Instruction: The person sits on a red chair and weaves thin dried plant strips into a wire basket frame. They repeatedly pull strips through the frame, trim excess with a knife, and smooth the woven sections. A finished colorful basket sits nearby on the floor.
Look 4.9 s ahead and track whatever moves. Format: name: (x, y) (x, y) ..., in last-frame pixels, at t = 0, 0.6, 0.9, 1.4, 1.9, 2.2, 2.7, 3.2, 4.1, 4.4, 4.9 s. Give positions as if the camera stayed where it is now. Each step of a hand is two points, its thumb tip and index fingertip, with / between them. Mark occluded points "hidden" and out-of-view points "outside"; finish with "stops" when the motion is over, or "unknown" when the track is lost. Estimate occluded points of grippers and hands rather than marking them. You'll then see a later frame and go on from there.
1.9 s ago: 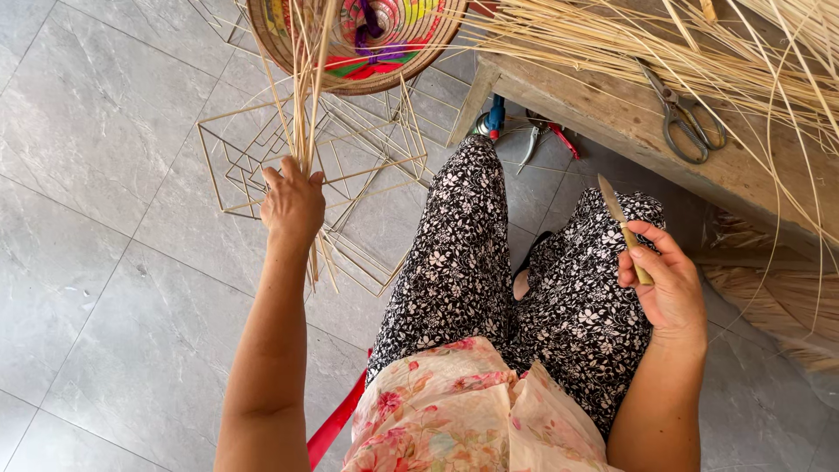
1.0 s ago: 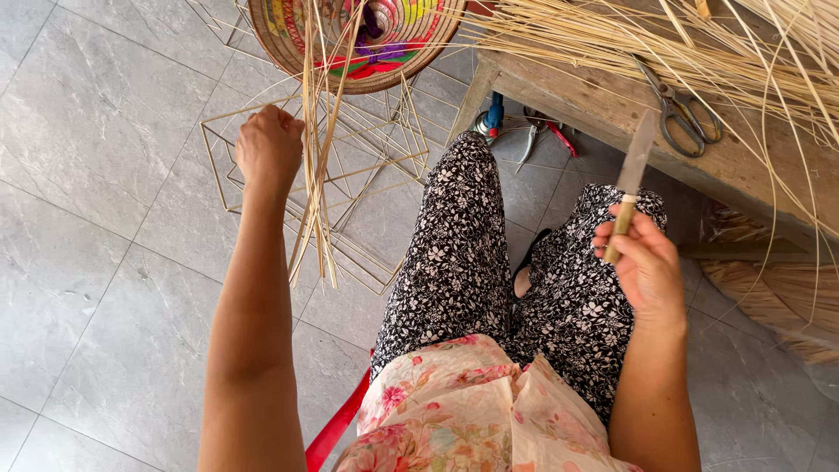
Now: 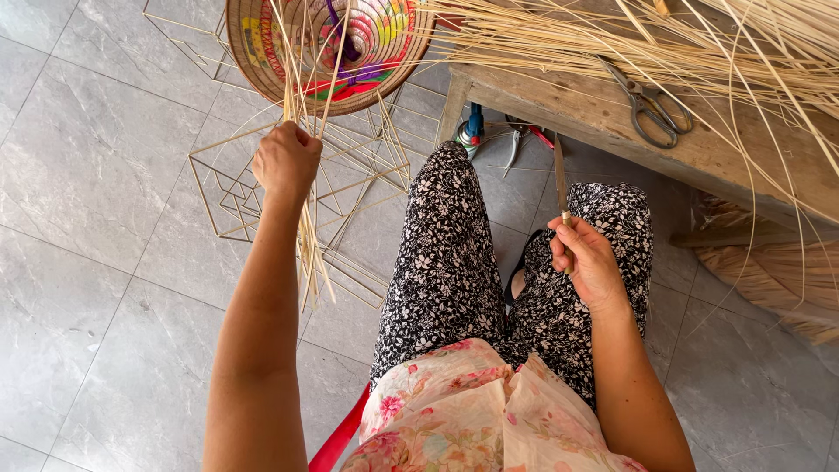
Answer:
knife with wooden handle: (564, 207) (563, 207) (568, 210) (556, 199) (477, 146) (488, 142) (716, 152) (688, 193) (636, 189) (630, 188) (624, 189)
bundle of short dried strips: (298, 144) (303, 150) (309, 150) (309, 150) (309, 150) (306, 154) (292, 160) (292, 146) (317, 147) (294, 155) (283, 173)
wire basket frame: (282, 178) (282, 178) (282, 178) (282, 178) (282, 178) (282, 178) (282, 178) (282, 178) (326, 163) (300, 182) (282, 199)
single dried plant strip: hidden (340, 138) (373, 134) (424, 144) (464, 163) (465, 166) (649, 195) (646, 205) (604, 194) (599, 195) (594, 191)
left hand: (309, 144)/(303, 146) (340, 128)/(345, 126) (370, 139)/(375, 133) (417, 155)/(425, 149) (385, 155)/(341, 122) (331, 169)/(291, 150) (314, 181)/(270, 154) (302, 179)/(268, 135) (324, 161)/(320, 154) (296, 155)/(292, 147) (291, 181)/(290, 178)
right hand: (562, 228)/(552, 229) (560, 229)/(551, 229) (559, 234)/(551, 231) (525, 225)/(515, 216) (453, 163)/(442, 171) (468, 152)/(458, 165) (671, 154)/(648, 154) (648, 195)/(630, 190) (600, 197)/(586, 194) (595, 196)/(582, 193) (589, 199)/(576, 195)

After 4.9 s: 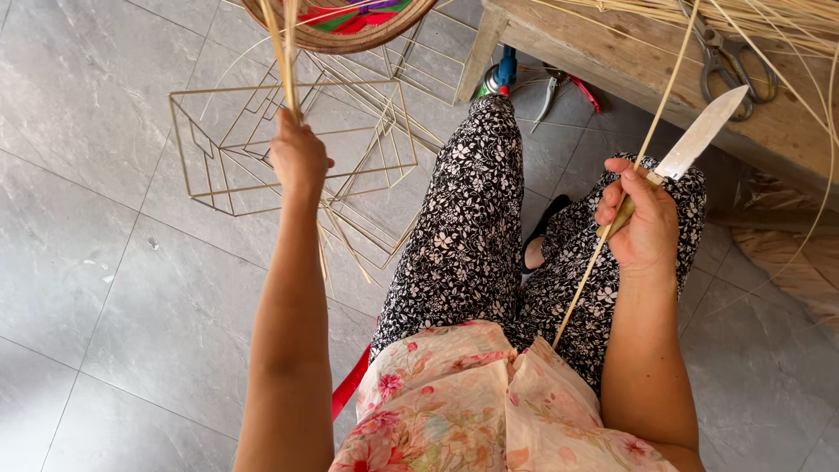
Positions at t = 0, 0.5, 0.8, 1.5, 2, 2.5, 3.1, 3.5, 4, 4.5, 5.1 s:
knife with wooden handle: (671, 164) (671, 166) (668, 165) (668, 167) (663, 177) (666, 174) (666, 172) (665, 176) (585, 168) (671, 217) (735, 277)
bundle of short dried strips: (294, 115) (281, 113) (283, 108) (301, 106) (284, 96) (298, 93) (299, 97) (302, 103) (303, 93) stops
wire basket frame: (291, 144) (289, 129) (297, 111) (320, 121) (319, 122) (323, 120) (314, 122) (302, 135) stops
single dried plant strip: (636, 164) (635, 166) (633, 163) (635, 167) (632, 179) (634, 173) (635, 174) (630, 181) (525, 125) (537, 79) (668, 194)
left hand: (301, 126)/(300, 122) (292, 117)/(293, 109) (298, 112)/(296, 103) (316, 114)/(315, 105) (301, 111)/(299, 101) (313, 104)/(313, 102) (313, 104)/(302, 114) (321, 115)/(295, 108) (425, 48)/(423, 6) outside (616, 261)/(663, 264)
right hand: (630, 172)/(614, 167) (630, 171)/(614, 167) (626, 171)/(611, 168) (629, 173)/(614, 169) (625, 180)/(611, 174) (627, 177)/(614, 172) (628, 174)/(614, 171) (626, 177)/(613, 171) (559, 197)/(538, 209) (634, 235)/(617, 240) (682, 283)/(659, 281)

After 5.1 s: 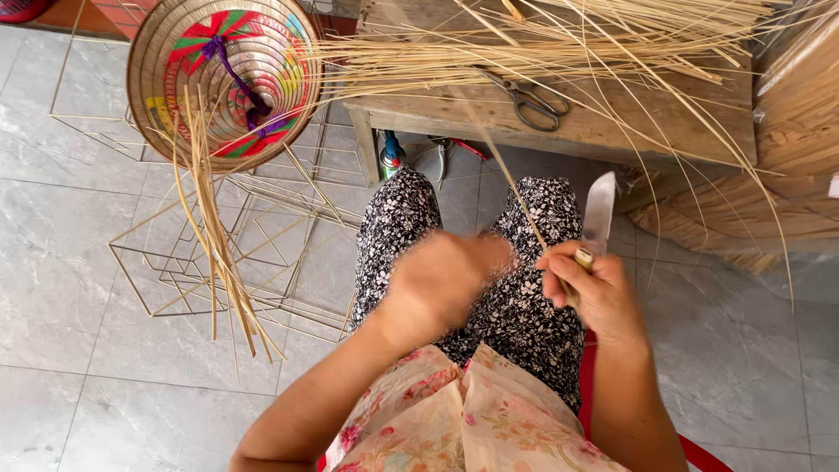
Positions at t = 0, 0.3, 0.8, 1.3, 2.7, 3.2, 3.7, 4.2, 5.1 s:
knife with wooden handle: (591, 240) (581, 226) (598, 246) (563, 279) (540, 273) (538, 270) (531, 265) (530, 264) (517, 269)
single dried plant strip: (518, 197) (542, 227) (581, 260) (527, 235) (522, 238) (520, 238) (516, 239) (514, 228) (496, 226)
left hand: (466, 262)/(486, 253) (537, 335)/(573, 321) (564, 271)/(581, 245) (529, 248)/(540, 215) (506, 250)/(525, 221) (508, 251)/(521, 221) (501, 249)/(514, 227) (511, 243)/(514, 218) (496, 231)/(497, 208)
right hand: (558, 259)/(544, 264) (555, 244)/(543, 256) (603, 250)/(562, 244) (580, 287)/(559, 228) (558, 269)/(537, 236) (558, 263)/(536, 245) (549, 253)/(529, 244) (548, 259)/(525, 222) (530, 259)/(516, 214)

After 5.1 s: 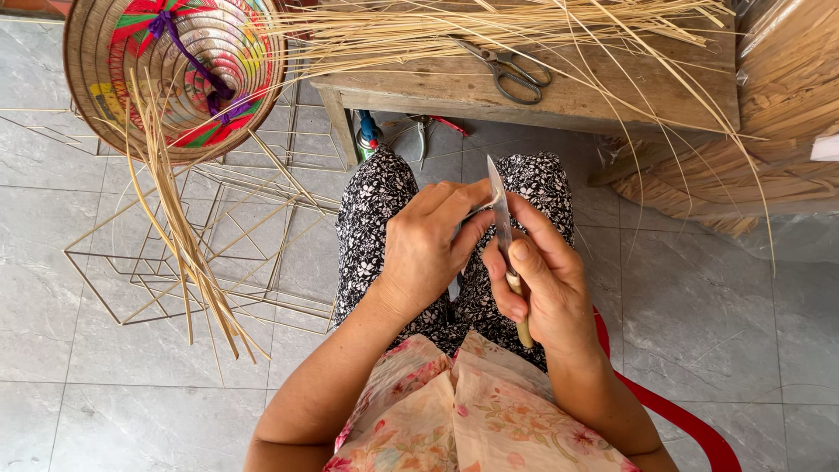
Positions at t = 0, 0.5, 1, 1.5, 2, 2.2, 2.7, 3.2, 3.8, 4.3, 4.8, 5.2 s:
knife with wooden handle: (507, 252) (513, 262) (463, 246) (467, 219) (541, 211) (534, 212) (513, 247) (633, 208) (590, 214) (578, 218) (564, 223) (498, 243)
single dried plant strip: (485, 207) (483, 213) (429, 237) (351, 243) (511, 198) (538, 188) (518, 201) (479, 171) (515, 226) (521, 209) (530, 188) (458, 189)
thin split plant strip: hidden hidden hidden hidden hidden hidden hidden (483, 149) (500, 199) (362, 97) (422, 90) (430, 110)
left hand: (484, 212)/(485, 187) (473, 248)/(466, 177) (404, 285)/(406, 271) (181, 312)/(209, 290) (179, 282)/(228, 253) (362, 257)/(361, 228) (449, 261)/(458, 244) (414, 254)/(427, 238) (485, 238)/(494, 225) (369, 175)/(380, 146) (444, 204)/(458, 178) (459, 218)/(465, 199)
right hand: (522, 242)/(505, 193) (514, 259)/(500, 213) (462, 242)/(446, 212) (466, 223)/(453, 191) (537, 219)/(550, 188) (531, 228)/(552, 190) (511, 244)/(508, 204) (626, 184)/(620, 160) (574, 181)/(569, 191) (600, 173)/(596, 177) (521, 227)/(514, 227) (469, 246)/(464, 243)

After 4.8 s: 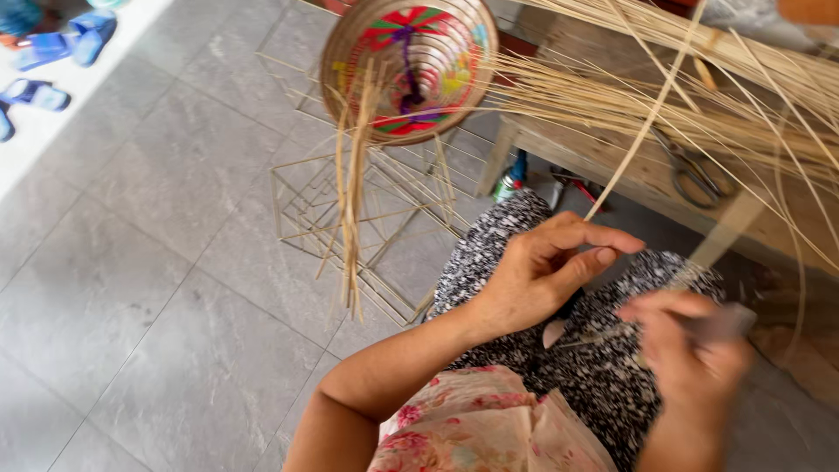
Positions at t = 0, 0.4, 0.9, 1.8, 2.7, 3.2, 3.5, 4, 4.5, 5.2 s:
knife with wooden handle: (708, 330) (619, 319) (668, 351) (637, 364) (628, 361) (623, 357) (626, 359) (628, 368) (573, 353) (606, 320)
single dried plant strip: (682, 282) (608, 253) (631, 278) (627, 294) (618, 296) (617, 295) (616, 291) (617, 300) (679, 266) (658, 253)
thin split plant strip: (629, 157) (625, 176) (660, 196) (658, 201) (675, 217) (702, 224) (670, 212) (644, 194) (573, 213) (594, 247)
left hand: (601, 261)/(627, 245) (609, 280)/(622, 266) (613, 307)/(641, 274) (618, 302)/(631, 284) (611, 294)/(626, 280) (606, 290)/(620, 279) (608, 299)/(612, 283) (594, 294)/(598, 274) (511, 281)/(519, 299) (544, 311)/(537, 310)
right hand: (655, 315)/(649, 312) (588, 309)/(583, 304) (692, 359)/(675, 273) (655, 352)/(640, 283) (647, 349)/(637, 287) (638, 342)/(626, 283) (646, 344)/(631, 284) (637, 359)/(623, 301) (551, 383)/(568, 345) (587, 325)/(624, 281)

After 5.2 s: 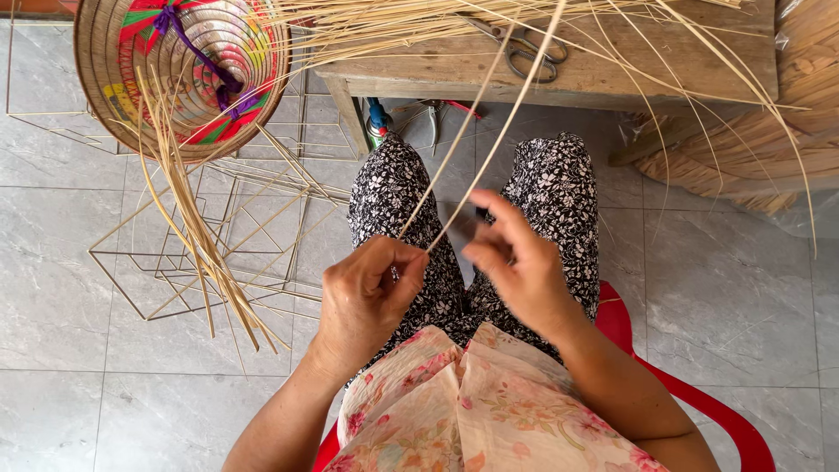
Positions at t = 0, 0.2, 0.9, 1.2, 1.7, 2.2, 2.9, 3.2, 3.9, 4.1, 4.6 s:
knife with wooden handle: (482, 239) (574, 183) (582, 210) (534, 229) (530, 225) (620, 158) (709, 143) (670, 189) (534, 200) (539, 196) (509, 206)
single dried plant strip: (492, 155) (514, 192) (556, 180) (515, 190) (507, 188) (547, 177) (520, 213) (458, 197) (510, 177) (512, 172) (471, 185)
thin split plant strip: (435, 177) (434, 226) (325, 142) (490, 173) (484, 179) (484, 210) (484, 226) (441, 196) (425, 163) (426, 163) (459, 178)
thin split plant strip: hidden hidden hidden hidden hidden hidden hidden hidden (442, 190) (443, 190) (473, 218)
left hand: (419, 261)/(412, 263) (410, 293)/(403, 297) (339, 200)/(351, 180) (474, 241)/(482, 220) (491, 229)/(490, 234) (469, 273)/(465, 282) (447, 298)/(443, 309) (438, 255)/(439, 261) (439, 210)/(444, 214) (443, 210)/(447, 208) (475, 225)/(476, 221)
right hand: (470, 250)/(481, 194) (553, 185)/(569, 135) (562, 216)/(585, 164) (517, 239)/(531, 188) (511, 230)/(525, 185) (596, 162)/(635, 109) (704, 109)/(761, 63) (666, 141)/(686, 105) (507, 183)/(500, 189) (511, 180)/(501, 180) (478, 191)/(469, 192)

